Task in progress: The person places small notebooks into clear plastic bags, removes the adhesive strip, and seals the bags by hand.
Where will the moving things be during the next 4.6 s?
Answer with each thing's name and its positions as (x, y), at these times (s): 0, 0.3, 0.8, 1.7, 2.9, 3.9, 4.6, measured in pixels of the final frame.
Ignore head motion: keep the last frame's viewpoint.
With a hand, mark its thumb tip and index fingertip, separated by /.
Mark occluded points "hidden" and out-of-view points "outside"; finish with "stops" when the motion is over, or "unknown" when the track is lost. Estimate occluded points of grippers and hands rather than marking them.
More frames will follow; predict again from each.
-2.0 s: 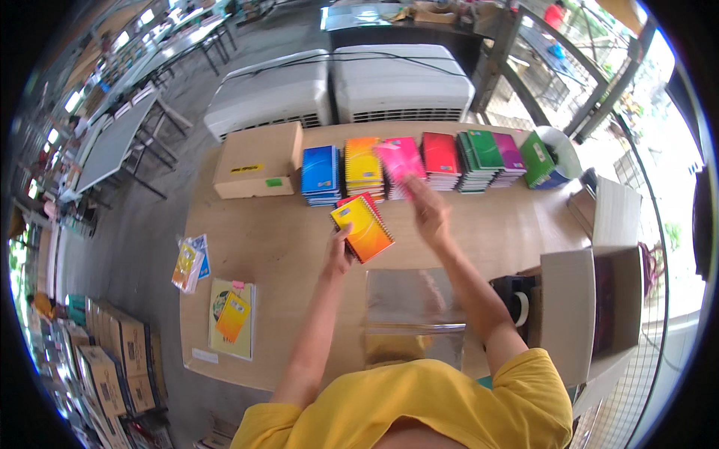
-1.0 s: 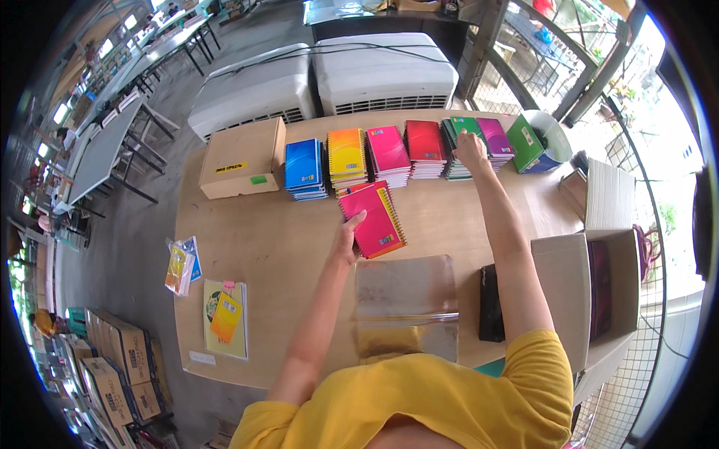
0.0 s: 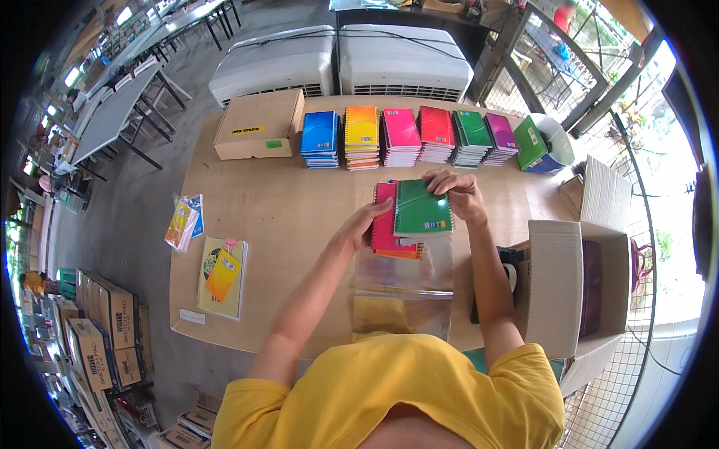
stack of small spiral notebooks: (398, 221) (393, 230) (370, 230) (376, 294) (413, 309) (409, 296) (404, 295)
green spiral notebook: (422, 208) (385, 230) (363, 233) hidden hidden hidden hidden
purple spiral notebook: (501, 131) (501, 131) (501, 131) (375, 281) hidden hidden hidden
left hand: (386, 197)/(399, 204) (376, 218)/(387, 223) (360, 229)/(368, 226) (376, 296)/(375, 271) (411, 332)/(400, 283) (369, 316)/(353, 268) unknown
right hand: (438, 202)/(435, 195) (427, 198)/(410, 187) (511, 140)/(519, 142) (424, 289)/(420, 278) (407, 331)/(424, 283) (398, 294)/(406, 266) (388, 294)/(396, 268)

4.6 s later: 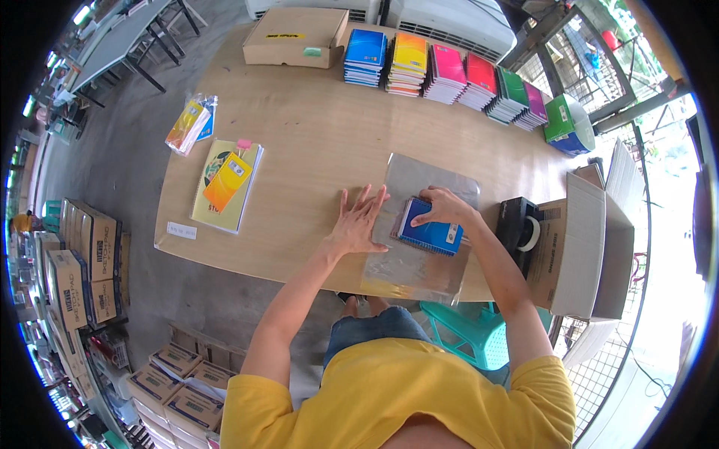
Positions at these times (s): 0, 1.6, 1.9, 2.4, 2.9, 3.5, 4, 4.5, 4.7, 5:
clear plastic wrapper: (421, 230) (413, 236) (420, 227) (419, 218) (414, 216) (416, 214) (420, 213) (419, 215) stops
right hand: (412, 225)/(421, 201) (449, 278)/(453, 270) (473, 237)/(473, 234) (456, 191)/(457, 194) (437, 185)/(438, 184) (439, 184)/(443, 175) (438, 183)/(433, 175) (440, 209)/(434, 205) (438, 218)/(432, 213) (434, 225)/(427, 218)

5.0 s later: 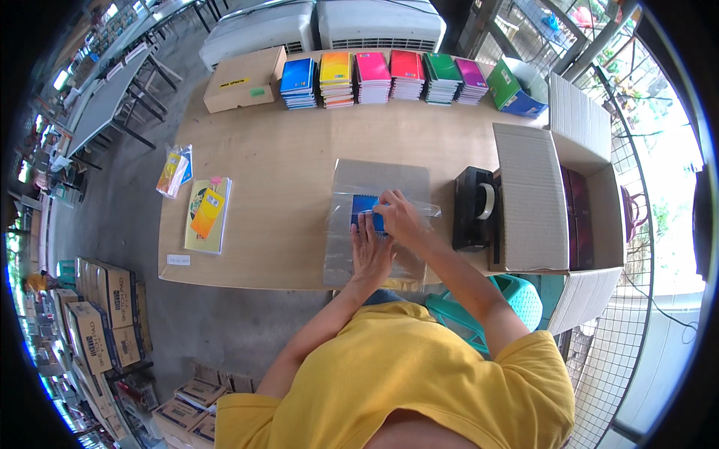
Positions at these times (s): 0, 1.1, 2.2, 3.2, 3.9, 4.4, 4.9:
stack of small spiral notebooks: (377, 214) (380, 215) (377, 214) (380, 215) (386, 213) (379, 221) (387, 228)
clear plastic wrapper: (379, 213) (380, 215) (379, 216) (381, 216) (386, 215) (379, 222) (387, 226)
left hand: (393, 254)/(394, 227) (391, 240)/(377, 213) (371, 243)/(388, 221) (367, 248)/(388, 225) (363, 246)/(377, 220) (380, 253)/(358, 227) (382, 252)/(352, 218)
right hand: (385, 214)/(377, 209) (380, 227)/(377, 219) (453, 234)/(470, 225) (381, 222)/(389, 176) (390, 187)/(407, 154) (375, 227)/(379, 192) (399, 241)/(414, 206)

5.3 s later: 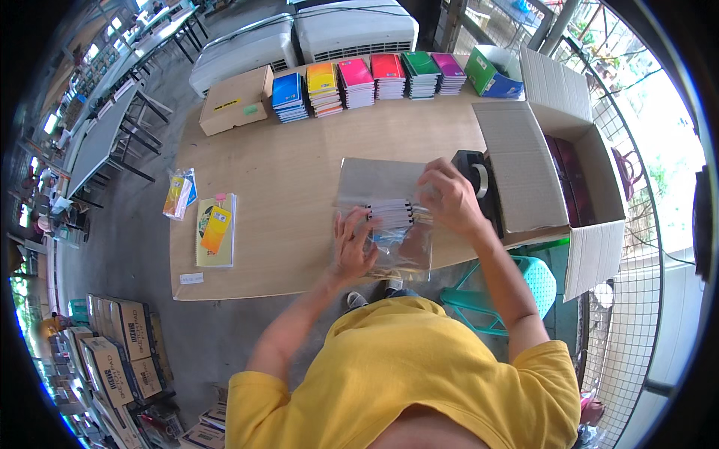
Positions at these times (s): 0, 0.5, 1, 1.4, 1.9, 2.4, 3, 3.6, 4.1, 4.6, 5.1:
left hand: (373, 244)/(373, 217) (356, 239)/(392, 222) (363, 241)/(391, 225) (390, 241)/(384, 216) (391, 225)/(384, 220) (387, 220)/(384, 201) (390, 223)/(391, 215) (389, 224)/(388, 221) (401, 215)/(403, 168) (392, 236)/(375, 196) (375, 237)/(367, 193)
right hand: (422, 201)/(421, 187) (408, 210)/(407, 205) (394, 217)/(383, 181) (393, 220)/(389, 179) (402, 191)/(397, 171) (396, 223)/(390, 215) (483, 210)/(486, 215) (402, 224)/(427, 204) (397, 240)/(422, 222) (395, 233)/(411, 197) (442, 194)/(447, 180)

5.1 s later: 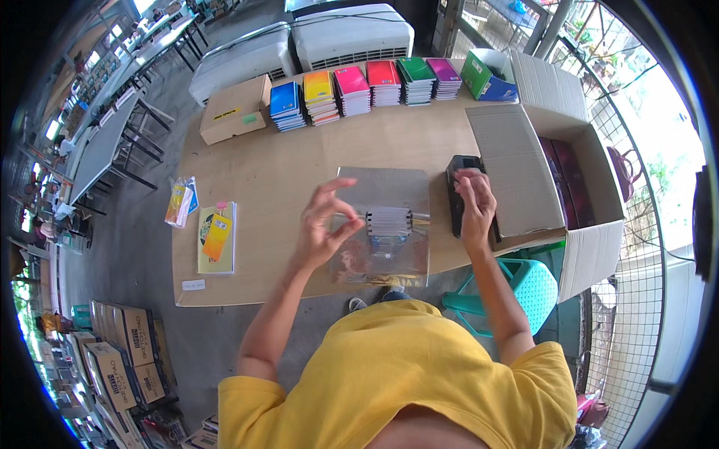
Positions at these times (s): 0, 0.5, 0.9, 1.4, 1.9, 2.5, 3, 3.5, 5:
left hand: (371, 243)/(362, 200) (383, 245)/(372, 214) (372, 240)/(368, 230) (380, 226)/(377, 220) (382, 232)/(381, 228) (396, 258)/(351, 214) (397, 253)/(357, 216) (379, 259)/(384, 233) (386, 251)/(383, 234)
right hand: (437, 200)/(442, 186) (395, 245)/(399, 208) (396, 234)/(396, 228) (407, 244)/(409, 235) (410, 231)/(413, 223) (388, 225)/(385, 213) (401, 254)/(402, 203) (423, 229)/(410, 223) (388, 236)/(385, 193)

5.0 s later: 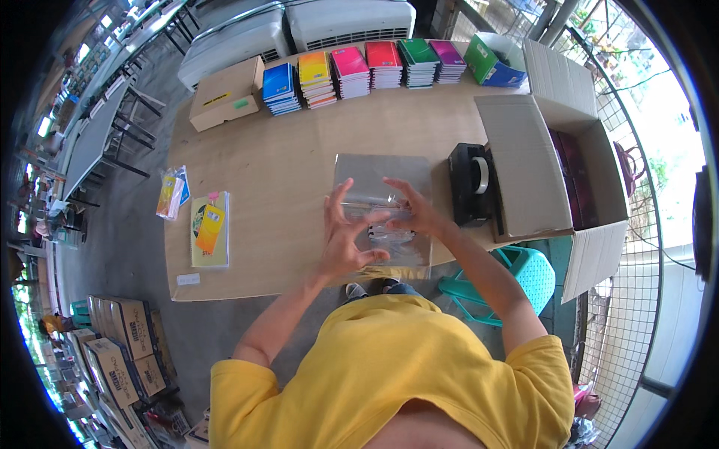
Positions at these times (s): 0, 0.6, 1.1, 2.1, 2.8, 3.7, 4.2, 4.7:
stack of small spiral notebooks: (390, 230) (394, 222) (387, 229) (396, 225) (397, 229) (439, 242) (585, 146) (541, 140)
clear plastic wrapper: (390, 228) (394, 219) (387, 229) (396, 225) (397, 229) (439, 242) (585, 146) (541, 140)
left hand: (389, 246)/(385, 228) (396, 228)/(382, 216) (390, 229)/(385, 212) (391, 228)/(393, 226) (391, 243)/(403, 221) (376, 266)/(348, 211) (359, 226)/(350, 201) (378, 216)/(375, 176)
right hand: (389, 227)/(385, 181) (395, 205)/(395, 198) (401, 241)/(395, 231) (429, 229)/(432, 220) (406, 231)/(436, 205) (447, 270)/(468, 201) (598, 139)/(595, 136) (543, 158)/(541, 148)

